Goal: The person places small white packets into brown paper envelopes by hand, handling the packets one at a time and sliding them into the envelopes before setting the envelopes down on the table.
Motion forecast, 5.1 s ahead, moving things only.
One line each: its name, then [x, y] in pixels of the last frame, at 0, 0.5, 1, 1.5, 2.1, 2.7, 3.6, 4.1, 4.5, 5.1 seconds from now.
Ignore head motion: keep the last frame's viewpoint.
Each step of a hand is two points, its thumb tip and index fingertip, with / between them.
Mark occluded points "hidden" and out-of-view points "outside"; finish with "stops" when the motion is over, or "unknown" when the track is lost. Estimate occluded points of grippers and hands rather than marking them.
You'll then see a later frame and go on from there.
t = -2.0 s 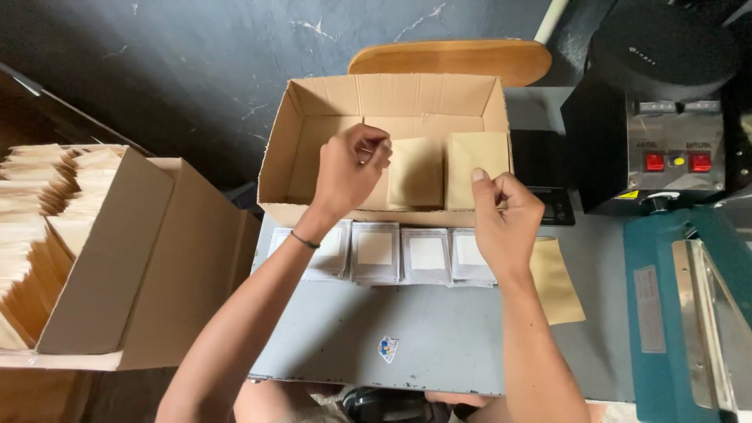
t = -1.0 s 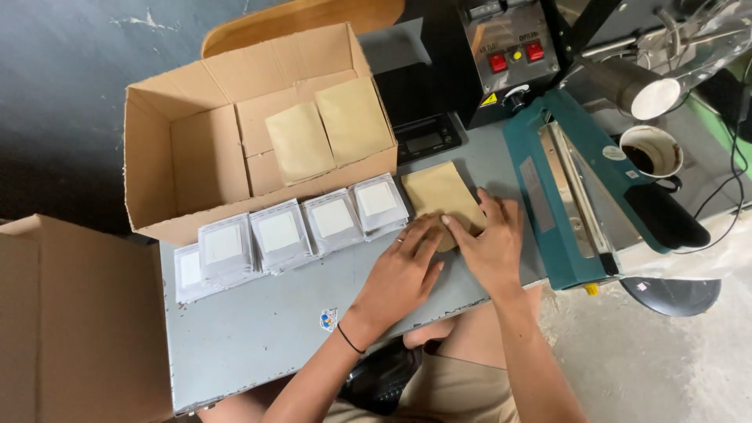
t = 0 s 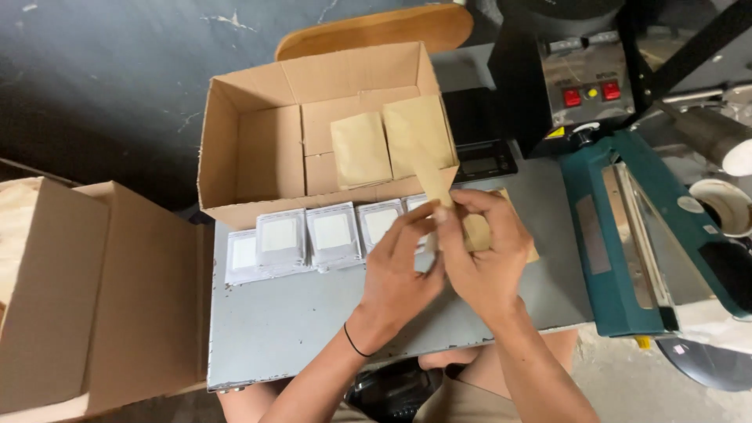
brown paper envelope: [437, 194] [323, 144] [325, 147] [326, 148] [320, 148] [319, 146] [330, 144] [326, 151] stops
left hand: [445, 242]/[440, 224] [325, 162]/[338, 158] [345, 182]/[346, 173] [339, 184]/[345, 179] [345, 188]/[349, 184] [339, 184]/[345, 179] [355, 194]/[349, 172] [349, 190]/[351, 177] [349, 190]/[351, 178] [339, 186]/[340, 170]
right hand: [442, 207]/[455, 196] [342, 154]/[329, 142] [349, 178]/[344, 164] [356, 183]/[353, 170] [354, 182]/[343, 173] [359, 186]/[353, 179] [365, 181]/[364, 185] [364, 184]/[363, 174] [364, 183]/[363, 173] [363, 191]/[357, 178]

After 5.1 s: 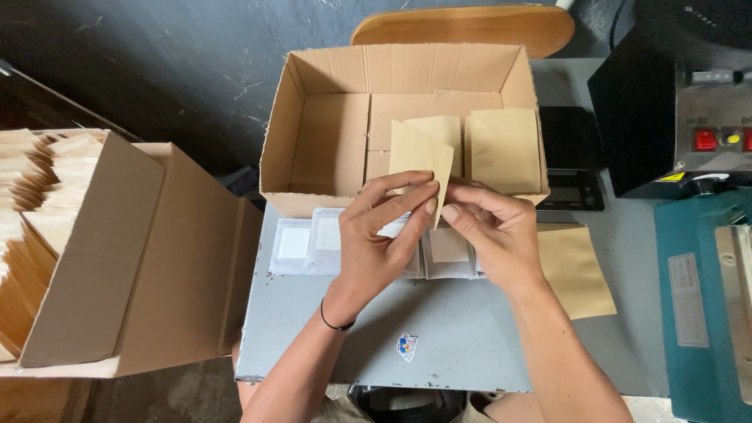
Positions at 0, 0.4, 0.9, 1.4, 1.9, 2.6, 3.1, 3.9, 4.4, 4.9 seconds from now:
brown paper envelope: [423, 162] [430, 153] [433, 152] [431, 161] [421, 165] [418, 167] [406, 176] [401, 181] [418, 180] [417, 180]
left hand: [428, 202]/[435, 185] [438, 208]/[443, 189] [444, 210]/[445, 188] [441, 209]/[443, 193] [435, 204]/[439, 194] [433, 206]/[438, 192] [406, 203]/[394, 172] [408, 209]/[416, 187] [425, 213]/[419, 172] [364, 170]/[367, 173]
right hand: [445, 208]/[439, 192] [448, 204]/[445, 205] [450, 202]/[446, 205] [448, 199]/[448, 181] [446, 200]/[447, 181] [444, 198]/[443, 184] [432, 210]/[423, 200] [441, 206]/[438, 211] [454, 199]/[444, 203] [466, 186]/[461, 201]

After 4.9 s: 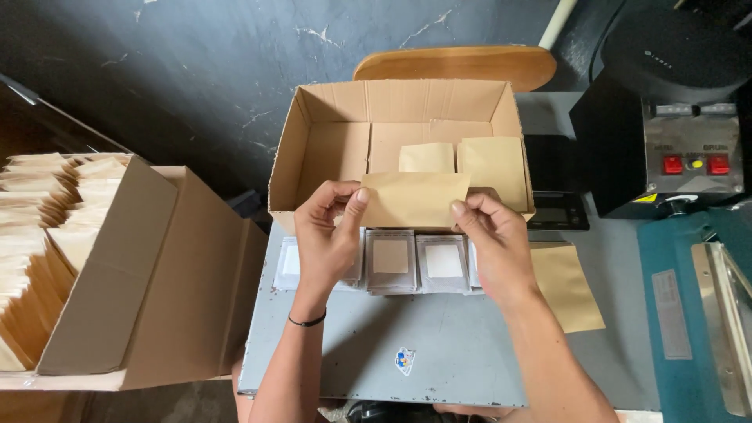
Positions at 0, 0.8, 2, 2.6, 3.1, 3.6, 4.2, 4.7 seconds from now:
brown paper envelope: [412, 200] [418, 205] [364, 214] [356, 203] [356, 203] [347, 205] [312, 197] [283, 194]
left hand: [365, 190]/[368, 193] [367, 194]/[374, 201] [318, 184]/[338, 158] [329, 185]/[383, 174] [338, 182]/[385, 182] [332, 180]/[372, 171] [291, 178]/[330, 165] [254, 179]/[294, 162]
right hand: [457, 206]/[453, 219] [465, 206]/[461, 215] [391, 253]/[399, 264] [391, 256]/[387, 252] [391, 260]/[375, 249] [381, 259]/[358, 241] [371, 248]/[355, 235] [329, 290]/[330, 267]

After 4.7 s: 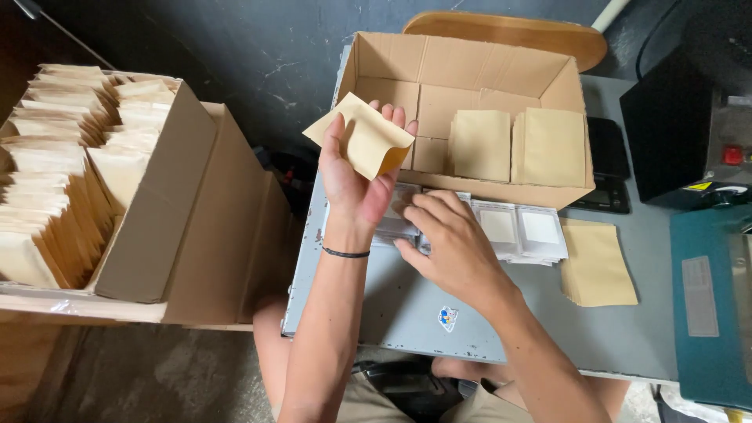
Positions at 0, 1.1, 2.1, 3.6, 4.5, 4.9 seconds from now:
brown paper envelope: [362, 136] [361, 137] [363, 135] [420, 138] [437, 144] [441, 146]
small white packet: [449, 209] [446, 217] [427, 206] [459, 209] stops
left hand: [339, 115]/[376, 104] [339, 116]/[374, 104] [341, 113]/[376, 102] [402, 115]/[434, 99] [424, 121]/[460, 107] [428, 121]/[464, 108]
right hand: [400, 239]/[404, 216] [412, 238]/[428, 230] [418, 210]/[433, 212] [471, 190]/[459, 200] [472, 192]/[476, 182] [474, 193]/[477, 182]

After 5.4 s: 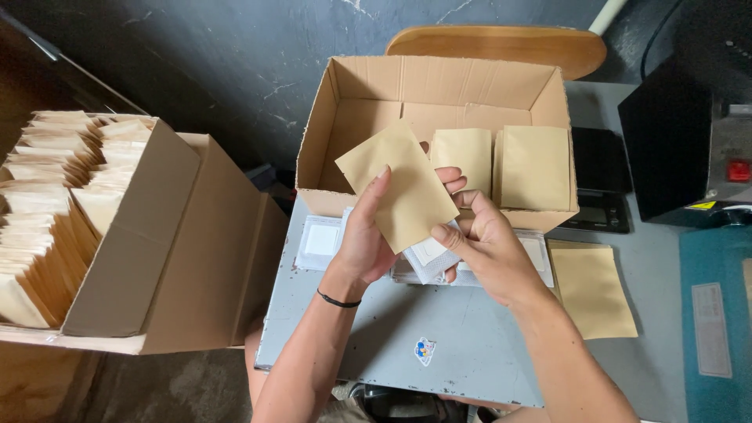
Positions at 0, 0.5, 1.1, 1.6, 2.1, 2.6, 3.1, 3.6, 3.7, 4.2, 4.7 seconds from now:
brown paper envelope: [397, 184] [405, 190] [389, 186] [386, 186] [391, 190] [386, 187] [387, 188] [387, 184] [388, 184] [392, 184] [423, 195]
small white packet: [429, 242] [430, 237] [418, 228] [412, 224] [414, 222] [409, 221] [407, 219] [404, 215] hidden hidden hidden
left hand: [389, 166]/[461, 166] [385, 168]/[428, 152] [363, 164]/[366, 136] [360, 164]/[359, 139] [365, 166]/[364, 137] [360, 163]/[363, 136] [362, 162]/[366, 137] [367, 163]/[364, 132] [369, 164]/[366, 131] [373, 166]/[371, 132] [427, 182]/[434, 179]
right hand: [433, 229]/[439, 211] [434, 222]/[419, 223] [450, 221]/[430, 224] [445, 224]/[427, 226] [445, 222]/[427, 225] [430, 220]/[424, 226] [426, 221]/[419, 222] [428, 221]/[415, 219] [431, 219]/[417, 217] [432, 219]/[422, 221] [438, 226]/[446, 245]

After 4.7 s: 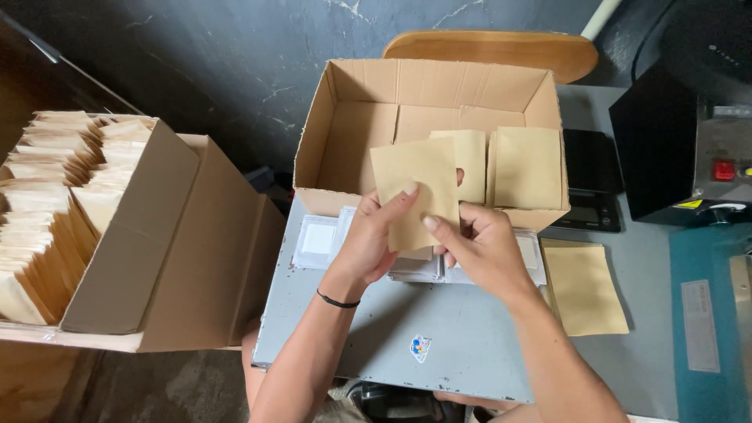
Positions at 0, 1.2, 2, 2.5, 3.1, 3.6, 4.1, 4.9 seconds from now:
brown paper envelope: [416, 194] [443, 160] [440, 157] [435, 158] [437, 196] [465, 212] [448, 220] [449, 200]
left hand: [420, 181]/[427, 179] [449, 204]/[445, 214] [445, 204]/[444, 210] [455, 208]/[452, 204] [424, 195]/[410, 173] [456, 223]/[448, 219] [442, 203]/[434, 216] [426, 194]/[429, 204]
right hand: [431, 225]/[439, 243] [456, 198]/[460, 222] [458, 197]/[463, 218] [452, 201]/[455, 216] [485, 199]/[494, 203] [464, 192]/[477, 192] [462, 207]/[467, 218] [468, 210]/[474, 218]

